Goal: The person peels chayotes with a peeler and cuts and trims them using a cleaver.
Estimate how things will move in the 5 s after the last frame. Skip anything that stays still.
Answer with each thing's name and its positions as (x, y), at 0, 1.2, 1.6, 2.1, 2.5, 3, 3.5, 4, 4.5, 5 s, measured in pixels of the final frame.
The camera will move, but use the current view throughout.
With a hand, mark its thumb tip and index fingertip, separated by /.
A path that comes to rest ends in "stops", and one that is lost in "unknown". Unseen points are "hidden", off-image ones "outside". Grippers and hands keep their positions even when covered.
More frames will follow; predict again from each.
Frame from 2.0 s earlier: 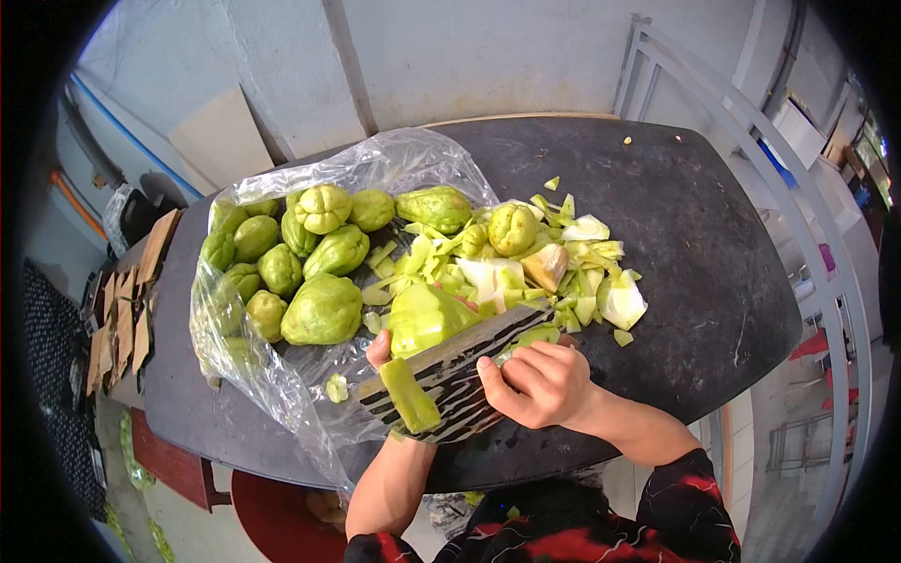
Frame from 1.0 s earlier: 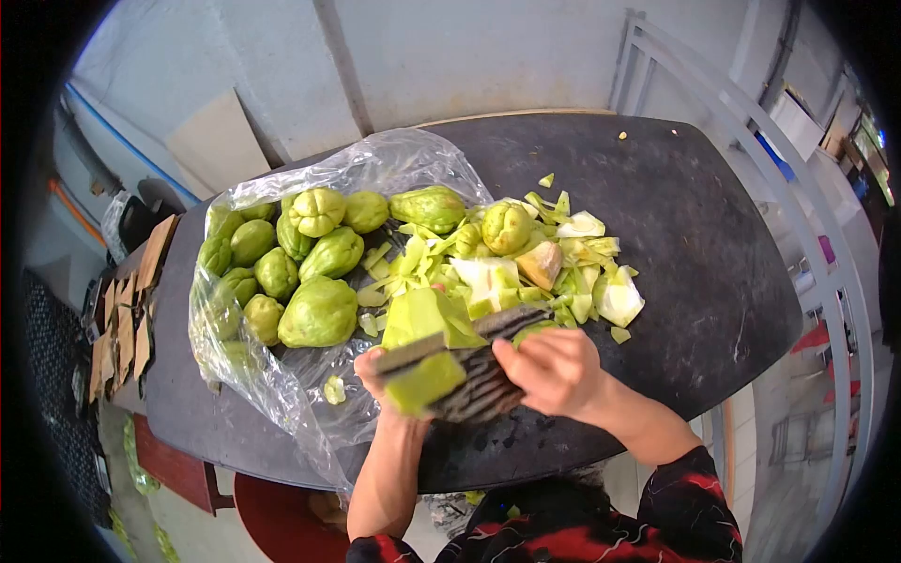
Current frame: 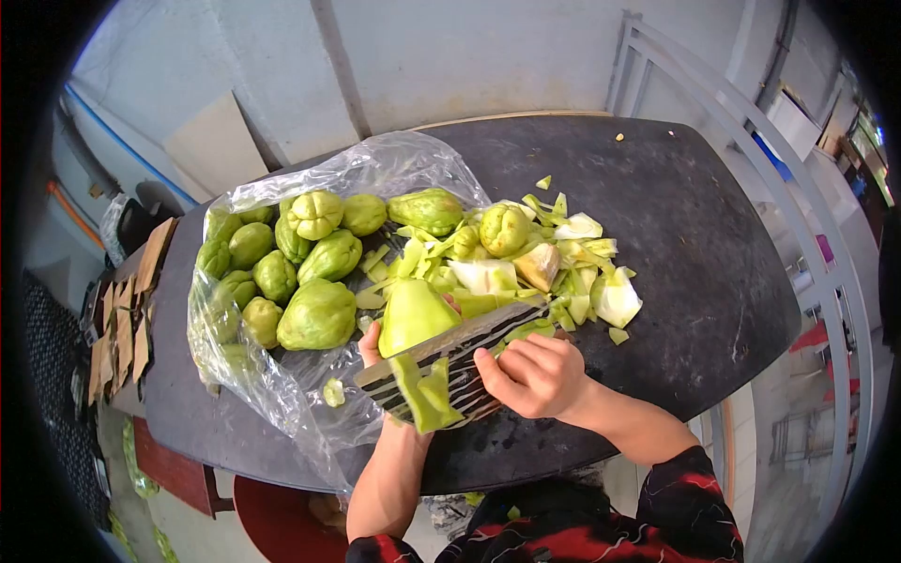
large peeled chayote: (417, 321) (419, 340) (403, 328) (416, 322) (406, 316) (407, 320) (408, 332) (406, 321) (413, 321) (399, 330)
cleaver with dark striped blade: (448, 366) (470, 312) (469, 332) (444, 376) (450, 361) (458, 360) (459, 346) (470, 333) (450, 374) (473, 313)
left hand: (365, 322)/(424, 291) (360, 333)/(412, 294) (357, 325)/(402, 288) (368, 327)/(423, 294) (361, 334)/(404, 296) (363, 342)/(411, 296) (362, 343)/(411, 296) (358, 318)/(407, 284) (362, 327)/(427, 296) (347, 336)/(391, 292)
right hand: (495, 366)/(485, 353) (514, 336)/(518, 324) (510, 350)/(506, 328) (490, 370)/(477, 361) (502, 359)/(490, 339) (508, 369)/(496, 343) (508, 351)/(501, 334) (512, 348)/(508, 327) (499, 370)/(489, 357) (517, 334)/(510, 317)

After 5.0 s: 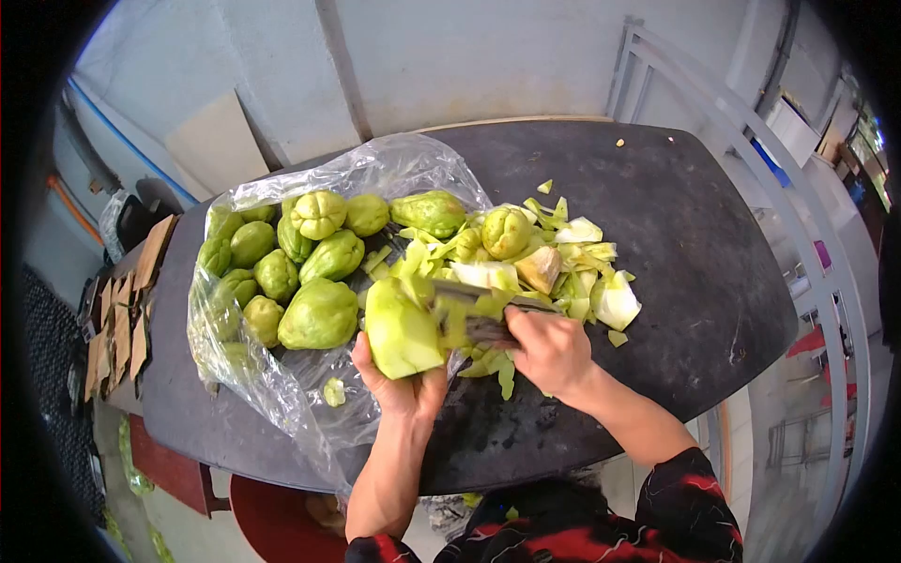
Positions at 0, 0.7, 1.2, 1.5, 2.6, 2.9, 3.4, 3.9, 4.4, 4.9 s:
cleaver with dark striped blade: (476, 314) (468, 342) (476, 309) (465, 358) (459, 353) (457, 364) (461, 363) (480, 309) (459, 367) (451, 375)
left hand: (352, 335)/(395, 292) (364, 342)/(410, 284) (356, 347)/(419, 295) (344, 318)/(411, 291) (347, 332)/(403, 301) (338, 335)/(394, 297) (361, 343)/(424, 295) (356, 343)/(422, 292) (359, 318)/(416, 292) (367, 326)/(422, 294)
right hand: (519, 335)/(512, 318) (514, 362)/(504, 334) (515, 345)/(513, 323) (512, 359)/(503, 339) (501, 352)/(494, 339) (501, 363)/(495, 345) (512, 371)/(499, 352) (518, 338)/(522, 323) (510, 360)/(499, 347) (500, 368)/(491, 355)

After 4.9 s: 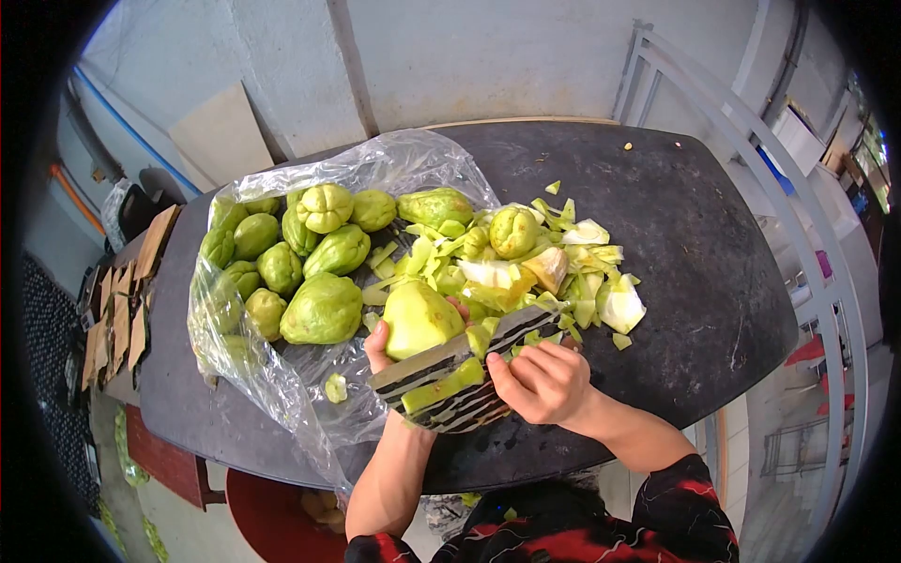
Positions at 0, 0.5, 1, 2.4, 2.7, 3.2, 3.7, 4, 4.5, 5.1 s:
large peeled chayote: (421, 321) (411, 325) (424, 338) (413, 326) (426, 318) (412, 327) (424, 339) (411, 324) (420, 326) (426, 318)
cleaver with dark striped blade: (458, 374) (475, 340) (489, 321) (486, 330) (462, 373) (481, 356) (490, 304) (484, 354) (488, 312) (466, 372)
left hand: (373, 323)/(430, 291) (375, 332)/(420, 287) (385, 339)/(433, 284) (366, 324)/(409, 289) (371, 326)/(434, 292) (369, 342)/(423, 283) (369, 340)/(428, 283) (359, 326)/(415, 280) (360, 318)/(408, 283) (387, 324)/(434, 288)
right hand: (508, 368)/(499, 355) (524, 350)/(511, 331) (534, 342)/(528, 321) (531, 340)/(524, 322) (519, 369)/(505, 354) (536, 356)/(528, 339) (537, 335)/(536, 318) (533, 357)/(525, 338) (532, 339)/(531, 320) (520, 365)/(506, 350)

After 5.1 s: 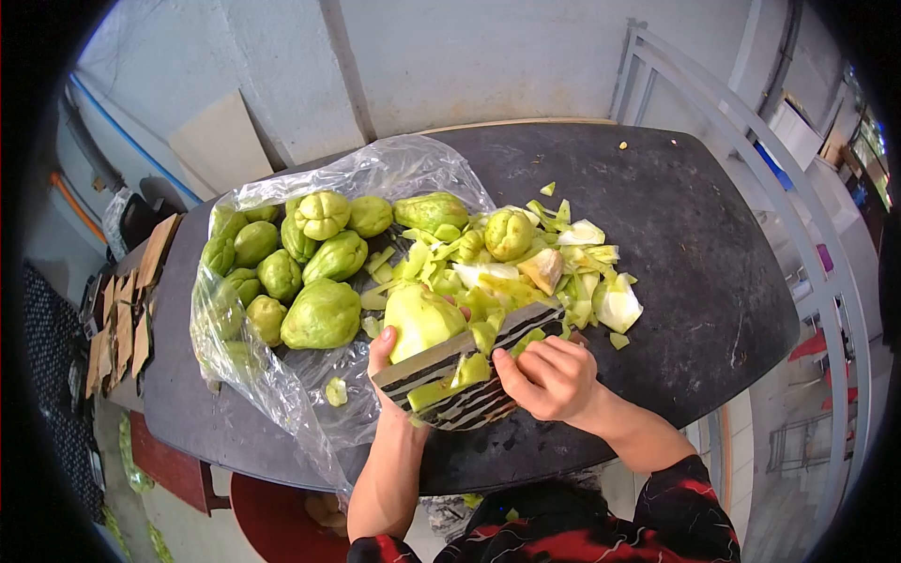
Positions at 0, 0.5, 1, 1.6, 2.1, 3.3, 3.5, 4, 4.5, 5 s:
large peeled chayote: (421, 321) (404, 329) (419, 344) (417, 320) (421, 324) (414, 331) (404, 326) (407, 337) (422, 356) (408, 361)
cleaver with dark striped blade: (460, 373) (472, 359) (478, 356) (478, 346) (461, 370) (486, 313) (472, 352) (468, 352) (478, 329) (493, 314)
left hand: (382, 327)/(429, 291) (370, 334)/(415, 288) (394, 354)/(438, 299) (368, 311)/(424, 294) (388, 330)/(431, 301) (356, 320)/(429, 298) (358, 319)/(407, 293) (357, 333)/(411, 293) (368, 355)/(430, 297) (349, 361)/(427, 309)
right hand: (514, 366)/(499, 351) (528, 354)/(518, 343) (533, 357)/(519, 335) (527, 348)/(519, 328) (512, 362)/(503, 351) (528, 337)/(531, 323) (521, 353)/(513, 332) (508, 353)/(503, 336) (523, 350)/(517, 328) (528, 339)/(534, 328)

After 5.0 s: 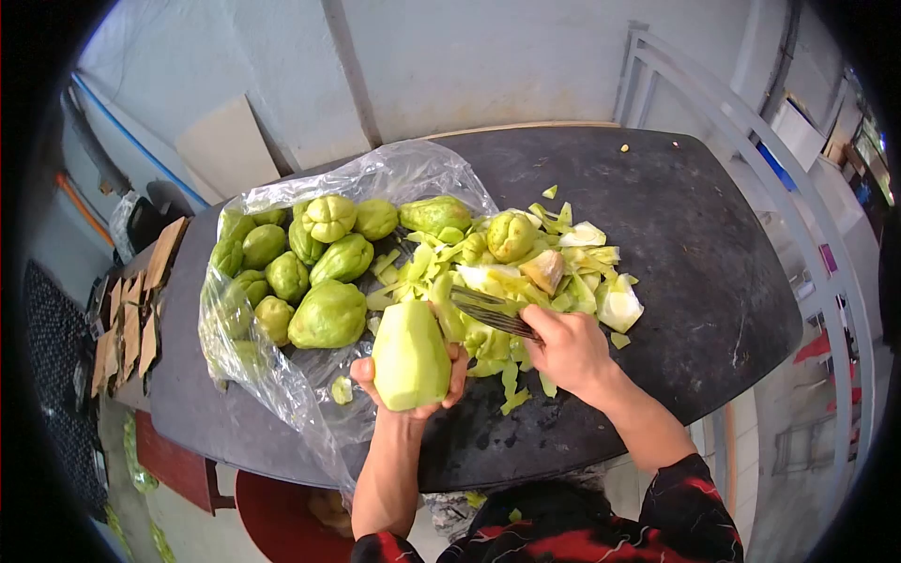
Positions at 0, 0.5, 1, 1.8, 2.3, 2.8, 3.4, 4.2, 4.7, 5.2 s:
large peeled chayote: (411, 356) (410, 325) (416, 323) (412, 322) (415, 340) (411, 337) (411, 326) (450, 298) (447, 315) (451, 325)
cleaver with dark striped blade: (494, 312) (490, 299) (454, 375) (457, 368) (467, 346) (485, 307) (486, 325) (472, 303) (476, 324) (466, 334)
left hand: (355, 356)/(430, 307) (357, 313)/(419, 288) (375, 323)/(430, 292) (368, 330)/(419, 287) (366, 335)/(415, 289) (360, 323)/(433, 288) (367, 309)/(403, 293) (409, 284)/(421, 262) (403, 285)/(424, 275) (404, 290)/(424, 282)
right hand: (528, 337)/(534, 326) (532, 333)/(532, 317) (505, 367)/(493, 352) (513, 366)/(499, 344) (517, 357)/(506, 333) (521, 339)/(523, 321) (509, 353)/(521, 336) (503, 346)/(507, 334) (498, 359)/(512, 356) (490, 359)/(510, 362)

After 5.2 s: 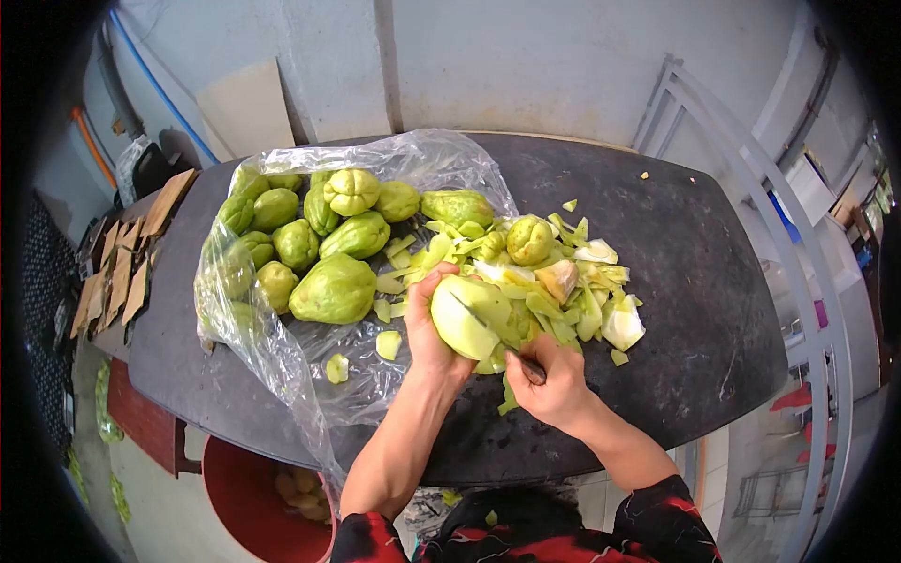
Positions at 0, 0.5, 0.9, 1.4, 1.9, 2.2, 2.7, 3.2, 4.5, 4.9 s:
large peeled chayote: (470, 317) (486, 323) (495, 323) (500, 327) (501, 326) (502, 327) (505, 324) (508, 335) stops
cleaver with dark striped blade: (486, 328) (532, 298) (544, 295) (542, 295) (531, 294) (532, 291) (533, 287) (526, 295) stops
left hand: (429, 274)/(449, 270) (478, 319)/(488, 278) (490, 315)/(494, 281) (498, 318)/(496, 282) (492, 312)/(495, 280) (506, 335)/(503, 286) (508, 329)/(503, 280) (511, 330)/(509, 294) stops
right hand: (505, 356)/(524, 362) (521, 376)/(534, 347) (517, 368)/(526, 332) (507, 372)/(518, 324) (500, 369)/(510, 331) (503, 376)/(512, 334) (508, 369)/(510, 342) (516, 378)/(520, 350) (500, 389)/(509, 338) (501, 386)/(509, 334)

